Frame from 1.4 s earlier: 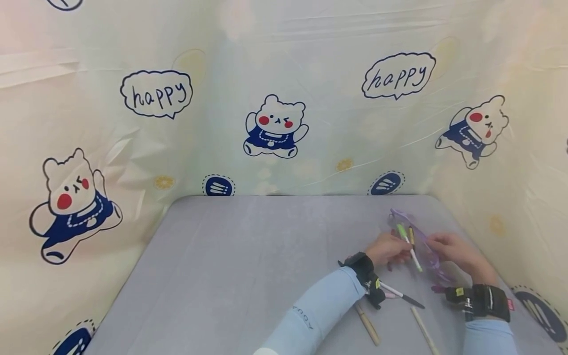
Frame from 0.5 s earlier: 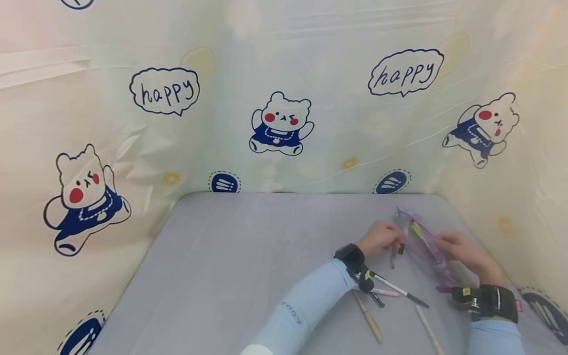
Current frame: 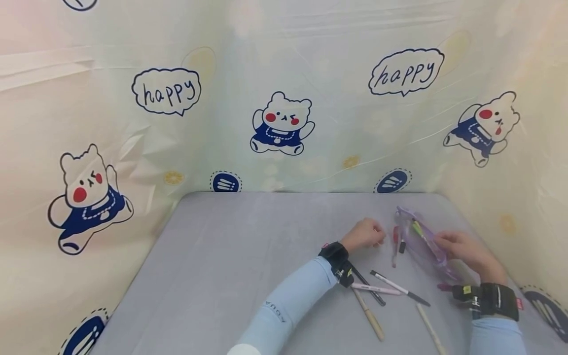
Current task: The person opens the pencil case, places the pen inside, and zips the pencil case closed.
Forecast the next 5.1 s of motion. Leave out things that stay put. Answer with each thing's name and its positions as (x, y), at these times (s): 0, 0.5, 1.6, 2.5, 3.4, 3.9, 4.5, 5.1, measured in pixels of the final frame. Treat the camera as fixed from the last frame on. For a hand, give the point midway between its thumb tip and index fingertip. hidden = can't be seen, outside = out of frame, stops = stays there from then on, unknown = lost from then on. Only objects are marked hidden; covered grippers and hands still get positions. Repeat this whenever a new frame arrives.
pen with red cap: (395, 247) (395, 247) (398, 247) (404, 240) (416, 242) (422, 244) stops
left hand: (377, 237) (383, 251) (389, 257) (397, 246) (412, 248) (404, 249) (394, 248) (395, 247)

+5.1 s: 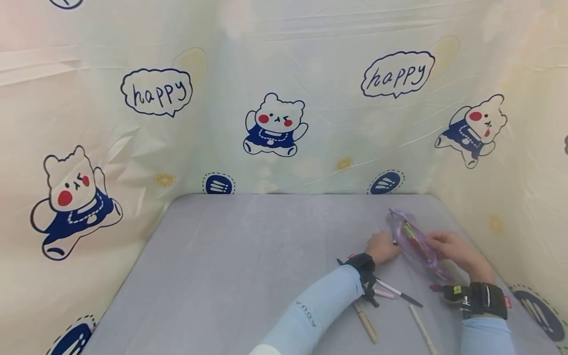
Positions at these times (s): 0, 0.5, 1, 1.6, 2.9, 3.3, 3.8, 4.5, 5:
white marker with black cap: (395, 241) (396, 244) (396, 247) (396, 229) (412, 236) stops
left hand: (388, 248) (389, 249) (392, 254) (395, 245) (408, 251) (400, 257) (398, 274) (385, 294) (382, 287)

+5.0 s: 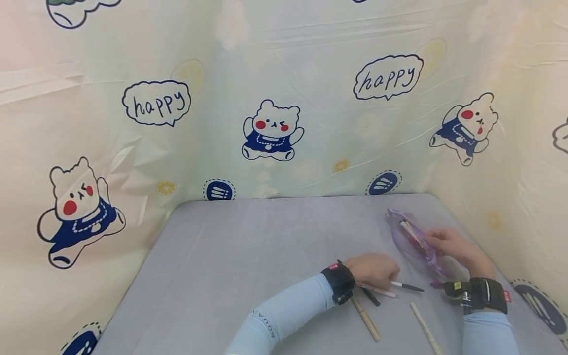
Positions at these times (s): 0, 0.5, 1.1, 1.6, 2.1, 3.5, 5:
white pen with dark cap: (394, 283) (385, 268) (382, 246) (392, 242) (404, 239) (411, 240) hidden
left hand: (381, 286) (377, 271) (371, 253) (385, 244) (397, 241) (385, 256) (363, 292)

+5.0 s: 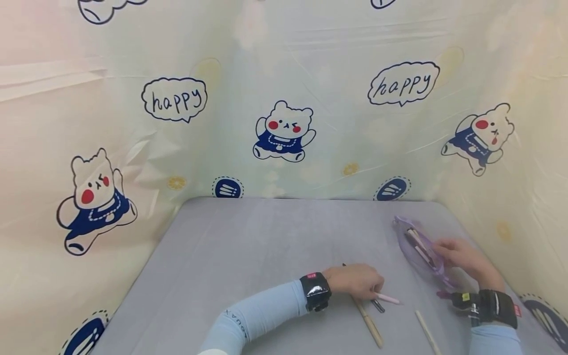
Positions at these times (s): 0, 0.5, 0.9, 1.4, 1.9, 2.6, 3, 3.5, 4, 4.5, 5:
pink pen: (377, 295) (379, 282) (381, 264) (396, 254) (408, 252) (416, 246) (418, 252) stops
left hand: (369, 297) (370, 283) (375, 266) (388, 255) (400, 251) (408, 245) (403, 246) (398, 255) (390, 269) (379, 272) (368, 278)

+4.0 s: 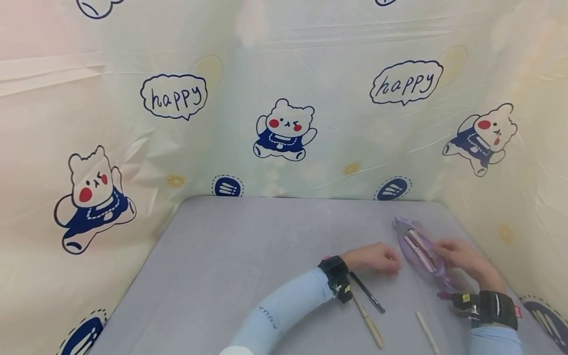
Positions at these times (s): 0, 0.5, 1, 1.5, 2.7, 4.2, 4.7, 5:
black pen: (367, 292) (367, 292) (367, 292) (365, 290) (366, 274) (387, 256) (399, 260) (405, 257)
left hand: (391, 269) (379, 273) (369, 278) (359, 284) (360, 279) (380, 260) (391, 264) (397, 260)

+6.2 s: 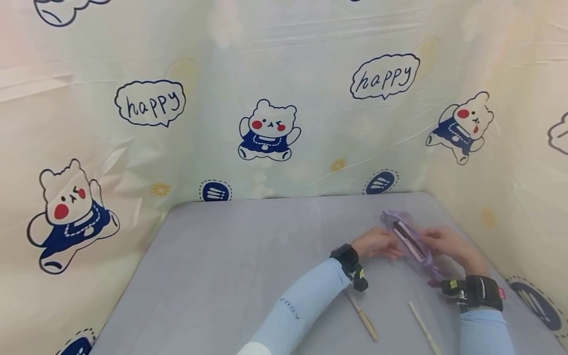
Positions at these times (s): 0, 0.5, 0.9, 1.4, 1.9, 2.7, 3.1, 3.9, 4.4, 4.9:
tan pen: (359, 312) (359, 312) (359, 312) (359, 312) (359, 312) (360, 312) (360, 310) (362, 296) (361, 282) (366, 266)
left hand: (392, 244) (391, 252) (386, 264) (377, 274) (368, 290) (351, 307) (350, 310) (351, 300) (353, 285) (357, 271)

